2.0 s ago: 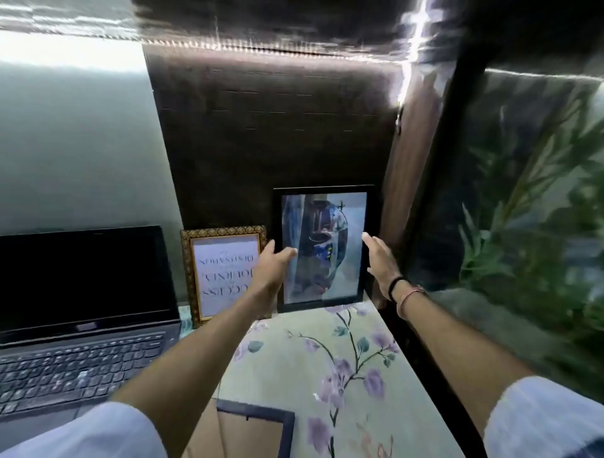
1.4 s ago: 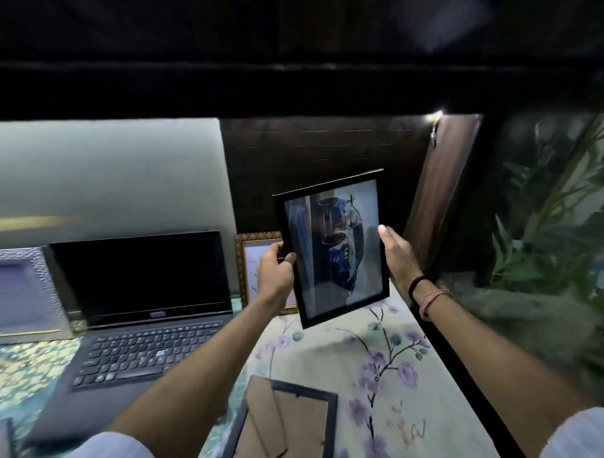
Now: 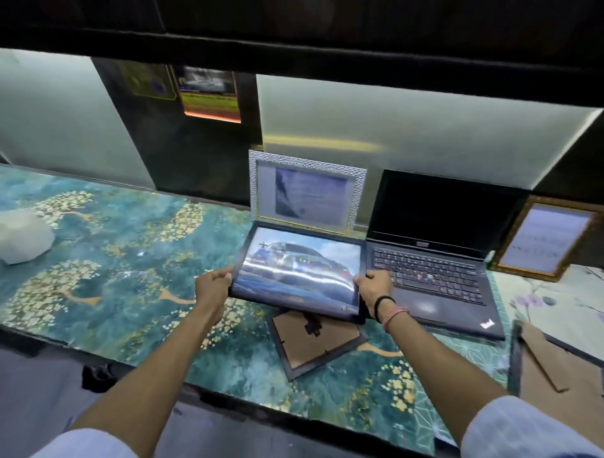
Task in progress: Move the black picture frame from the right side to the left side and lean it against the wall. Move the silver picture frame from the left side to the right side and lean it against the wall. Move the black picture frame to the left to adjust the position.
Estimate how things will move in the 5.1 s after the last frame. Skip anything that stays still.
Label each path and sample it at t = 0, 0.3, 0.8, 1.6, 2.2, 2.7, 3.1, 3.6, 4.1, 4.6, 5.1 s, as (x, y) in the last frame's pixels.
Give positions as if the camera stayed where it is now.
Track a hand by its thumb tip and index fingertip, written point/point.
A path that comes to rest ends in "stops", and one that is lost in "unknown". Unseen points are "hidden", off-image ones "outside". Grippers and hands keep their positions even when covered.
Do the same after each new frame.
silver textured picture frame: (306, 195) (306, 195) (306, 195) (295, 191) (408, 212) outside outside outside outside outside outside
left hand: (231, 278)/(234, 273) (227, 279)/(232, 275) (231, 254)/(230, 259) (249, 178)/(237, 147) (351, 190)/(351, 200) (561, 264)/(562, 277) outside (598, 257)/outside (596, 251)/(595, 262) (554, 252)/(552, 264) (373, 253)/(371, 251)
right hand: (354, 283)/(365, 283) (342, 281)/(347, 284) (347, 264)/(351, 262) (350, 190)/(344, 182) (503, 234)/(495, 246) outside outside outside outside outside (413, 270)/(415, 273)

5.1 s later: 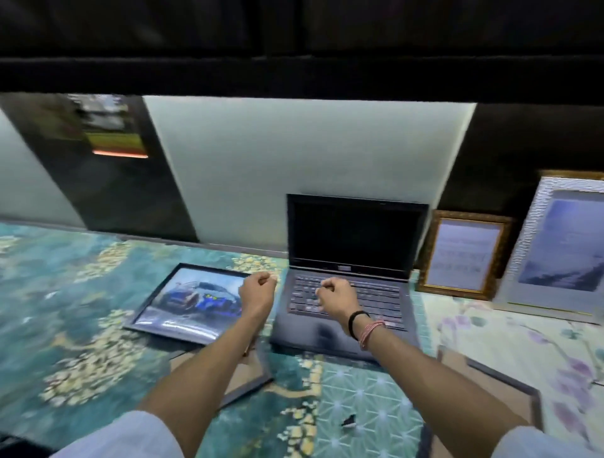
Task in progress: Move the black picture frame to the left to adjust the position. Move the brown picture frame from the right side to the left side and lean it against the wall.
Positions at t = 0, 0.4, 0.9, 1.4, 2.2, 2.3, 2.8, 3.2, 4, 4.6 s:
black frame with car picture: (196, 302) (216, 308) (228, 245) (246, 229) (236, 224) stops
brown ornate 'Success' frame: (463, 255) (463, 255) (463, 255) (463, 255) (463, 255) (463, 255) (463, 255) (455, 254) (424, 262) (289, 249)
left hand: (275, 280)/(276, 279) (162, 297)/(156, 301) (163, 252)/(164, 247) (183, 246)/(193, 231) (190, 252)/(185, 239) (204, 257)/(200, 245) (340, 279)/(343, 269) (435, 277)/(436, 266) (412, 297)/(417, 296) (239, 257)/(217, 244)
right hand: (320, 297)/(321, 299) (253, 303)/(258, 306) (257, 251)/(265, 247) (262, 235)/(286, 223) (260, 252)/(277, 241) (265, 258)/(274, 249) (396, 279)/(390, 276) (491, 282)/(484, 273) (471, 294)/(468, 296) (321, 231)/(316, 226)

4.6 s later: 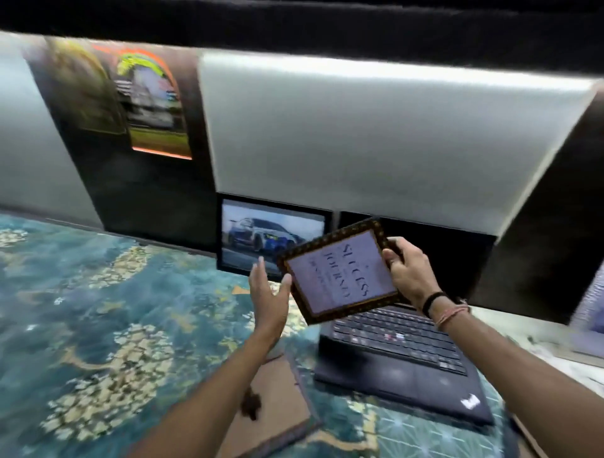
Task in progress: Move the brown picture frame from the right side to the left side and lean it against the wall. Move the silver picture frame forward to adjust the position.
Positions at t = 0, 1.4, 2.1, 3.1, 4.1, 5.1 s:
silver textured picture frame: (590, 316) (590, 316) (590, 316) (590, 316) outside (585, 278)
brown ornate 'Success' frame: (342, 271) (184, 229) (183, 224) stops
left hand: (288, 275)/(262, 259) (154, 219)/(164, 217) (154, 216)/(154, 213) (279, 277)/(279, 275) outside/(602, 298) (532, 305)/(516, 277)
right hand: (386, 254)/(379, 249) (205, 238)/(212, 220) (203, 237)/(214, 217) (351, 303)/(349, 289) outside outside

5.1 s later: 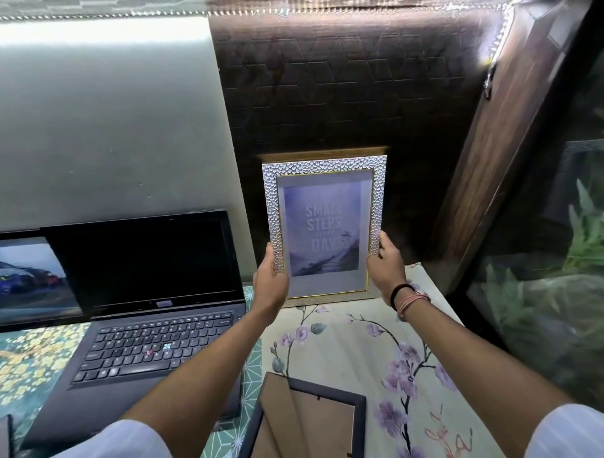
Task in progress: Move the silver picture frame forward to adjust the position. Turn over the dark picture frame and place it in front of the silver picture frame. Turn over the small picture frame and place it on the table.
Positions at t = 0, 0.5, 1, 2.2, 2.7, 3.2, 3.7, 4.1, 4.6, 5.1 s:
dark 'Stay Focused' frame: (307, 422) (307, 422) outside (341, 365) (339, 364) (357, 370) stops
left hand: (281, 272)/(271, 246) (278, 337)/(271, 306) outside (279, 394)/(298, 402) (281, 426)/(296, 404) (258, 443)/(263, 400) outside outside outside outside
right hand: (372, 260)/(371, 234) (362, 327)/(369, 305) outside (400, 399)/(395, 383) (390, 434)/(383, 423) outside/(397, 456) outside outside outside outside

